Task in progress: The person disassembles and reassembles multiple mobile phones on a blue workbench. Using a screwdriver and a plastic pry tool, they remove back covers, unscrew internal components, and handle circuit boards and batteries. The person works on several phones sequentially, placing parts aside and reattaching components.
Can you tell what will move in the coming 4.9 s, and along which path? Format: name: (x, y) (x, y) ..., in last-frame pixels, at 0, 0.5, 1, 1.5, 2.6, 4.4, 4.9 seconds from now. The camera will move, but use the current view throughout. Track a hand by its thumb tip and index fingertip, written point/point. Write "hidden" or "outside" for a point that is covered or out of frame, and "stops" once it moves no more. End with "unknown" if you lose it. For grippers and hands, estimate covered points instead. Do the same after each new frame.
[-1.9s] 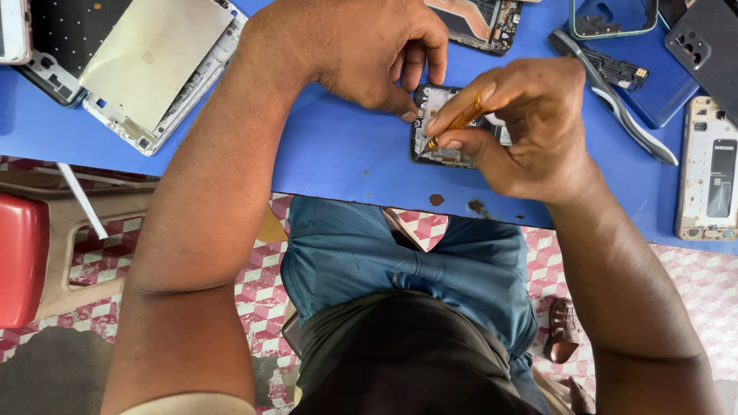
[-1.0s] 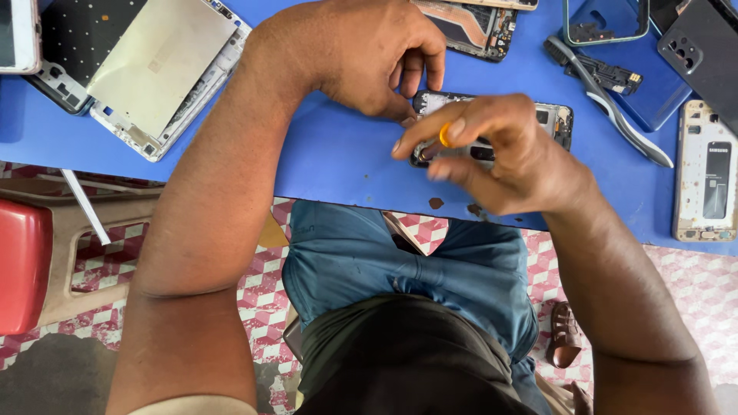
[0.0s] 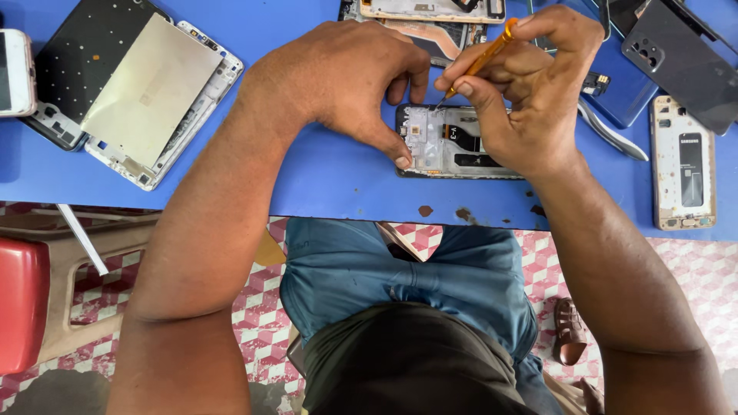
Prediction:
orange precision screwdriver: (477, 65) (475, 68) (462, 80) (477, 65) (486, 56) (490, 72) (570, 62)
right hand: (464, 72)/(522, 40) (467, 76)/(523, 42) (447, 111)/(492, 63) (468, 74)/(522, 39) (476, 71)/(528, 27) (485, 72)/(536, 39) (528, 69)/(536, 26)

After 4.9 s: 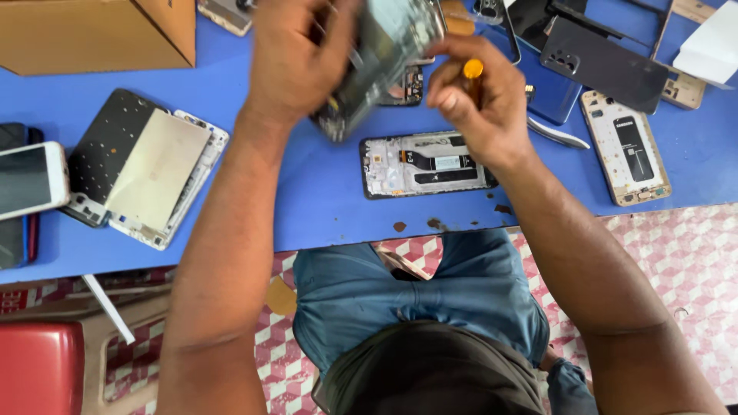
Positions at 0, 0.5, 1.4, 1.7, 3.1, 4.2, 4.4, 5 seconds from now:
orange precision screwdriver: (473, 78) (554, 53) (486, 78) (483, 109) (490, 103) (441, 174) stops
dark phone without back cover: (375, 60) (438, 63) (414, 99) (427, 121) (439, 114) (403, 96) (404, 106) (394, 135)
gray and white toothbrush: (544, 130) (544, 130) (544, 130) (544, 130) (544, 130) (542, 100) (537, 102) (472, 91)
left hand: (361, 9)/(357, 3) (414, 86)/outside (398, 90)/(432, 1) (410, 109)/(448, 37) (429, 166)/(465, 17) (374, 53)/(420, 16) (335, 23)/(433, 30) (351, 19)/(474, 26)
right hand: (441, 89)/(442, 59) (500, 52)/(496, 46) (439, 94)/(451, 69) (440, 86)/(444, 68) (426, 108)/(444, 84) (549, 106)/(551, 83) (541, 109)/(539, 86) (491, 82)/(450, 81)

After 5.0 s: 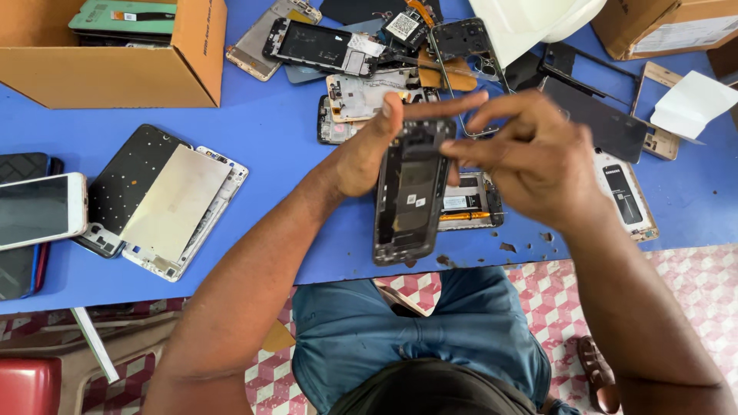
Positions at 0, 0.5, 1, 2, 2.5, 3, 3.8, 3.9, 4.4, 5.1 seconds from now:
dark phone without back cover: (412, 190) (412, 193) (418, 178) (412, 142) (379, 135) (369, 133) (390, 145) (387, 143) (398, 161) (417, 110)
gray and white toothbrush: (473, 150) (466, 160) (458, 151) (498, 174) (494, 185) (456, 212) (438, 208) (433, 205) (435, 181) (571, 169)
left hand: (382, 100)/(477, 102) (383, 114)/(478, 103) (369, 120)/(465, 86) (339, 107)/(412, 66) (279, 93)/(379, 70) (257, 95)/(359, 75) (281, 132)/(391, 62) (283, 136)/(392, 64) (330, 157)/(413, 78) (403, 99)/(396, 87)
right hand: (493, 145)/(458, 145) (471, 150)/(472, 139) (460, 153)/(466, 145) (487, 171)/(494, 163) (480, 179)/(485, 174) (442, 208)/(443, 200) (431, 204)/(428, 195) (429, 205)/(427, 195) (424, 158)/(415, 161) (478, 217)/(481, 192)

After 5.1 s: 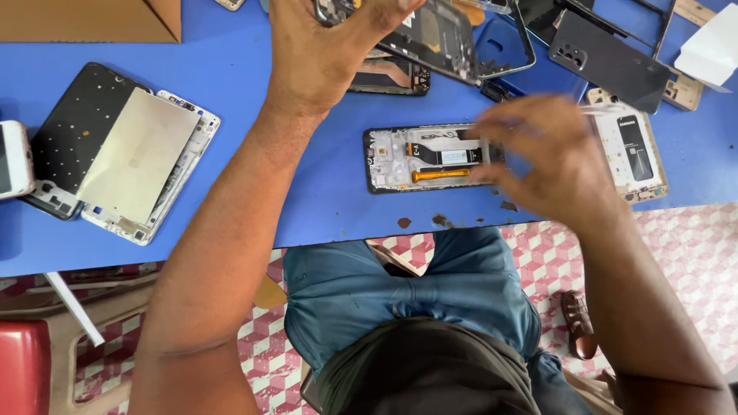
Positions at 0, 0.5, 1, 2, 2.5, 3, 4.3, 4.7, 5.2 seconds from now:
orange precision screwdriver: (442, 174) (485, 118) (462, 56) (361, 84) (345, 87) (367, 99) (338, 107) (362, 105) (351, 104)
silver phone chassis with black flex cable: (435, 158) (432, 86) (397, 100) stops
dark phone without back cover: (415, 29) (399, 126) (390, 174) stops
gray and white toothbrush: (577, 110) (471, 74) stops
left hand: (398, 12)/outside (417, 177)/(353, 93) (369, 225)/(362, 150) (369, 237)/(366, 162) (371, 240)/(366, 159) (372, 238)/(366, 147) (369, 232)/(364, 148) (373, 226)/(364, 145) (363, 225)/(361, 143)
right hand: (476, 167)/(483, 137) (453, 125)/(452, 109) (476, 57)/(484, 50) (421, 126)/(468, 95) (416, 128)/(460, 95) (428, 134)/(466, 98) (398, 139)/(426, 104) (403, 143)/(422, 113) (404, 134)/(446, 94)

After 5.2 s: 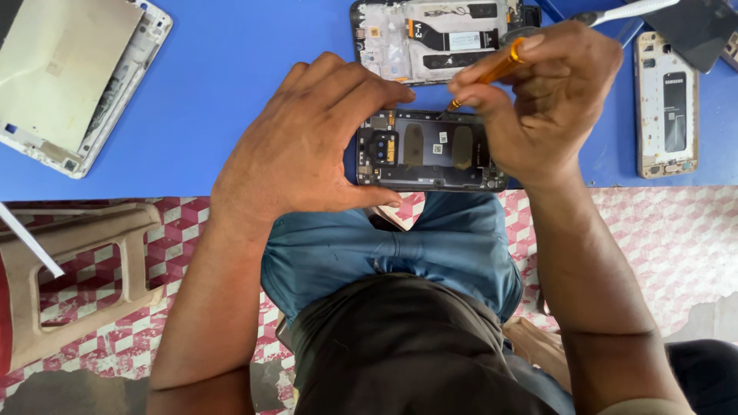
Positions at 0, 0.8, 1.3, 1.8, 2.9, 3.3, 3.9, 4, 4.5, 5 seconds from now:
orange precision screwdriver: (487, 76) (480, 82) (489, 87) (455, 78) (426, 84) (422, 83) (429, 78) (435, 67) (417, 82) (496, 133)
left hand: (386, 199)/(402, 99) (385, 198)/(400, 98) (383, 204)/(400, 103) (388, 197)/(393, 104) (392, 201)/(397, 27) (391, 203)/(396, 30) (391, 202)/(396, 29) stops
right hand: (457, 95)/(532, 49) (461, 92)/(525, 50) (472, 82)/(547, 49) (438, 89)/(511, 49) (412, 104)/(459, 54) (413, 105)/(463, 45) (416, 98)/(471, 45) (420, 89)/(472, 33) (409, 108)/(454, 49) (469, 143)/(539, 106)

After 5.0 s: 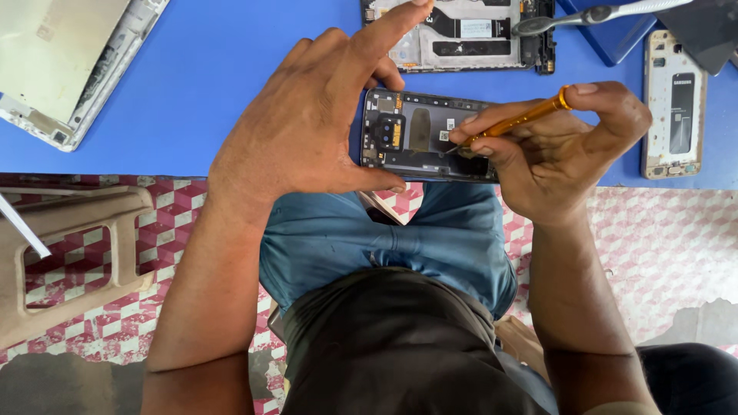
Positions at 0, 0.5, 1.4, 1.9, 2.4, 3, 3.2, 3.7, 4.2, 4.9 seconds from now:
orange precision screwdriver: (511, 122) (492, 133) (488, 124) (483, 137) (582, 125) (573, 128) (580, 140) (579, 141) (579, 145) (564, 142)
left hand: (403, 184)/outside (401, 181)/(424, 15) (393, 179)/(420, 26) (396, 182)/(421, 19) (392, 181)/(428, 16) (396, 183)/(422, 20) (392, 180)/(429, 23) (392, 183)/(431, 25) (390, 183)/(428, 30) (391, 188)/(422, 36)
right hand: (481, 133)/(559, 93) (458, 150)/(538, 105) (461, 136)/(528, 100) (459, 146)/(511, 110) (557, 129)/(646, 99) (536, 137)/(631, 101) (537, 143)/(643, 119) (543, 145)/(643, 127) (544, 148)/(642, 130) (540, 153)/(614, 122)

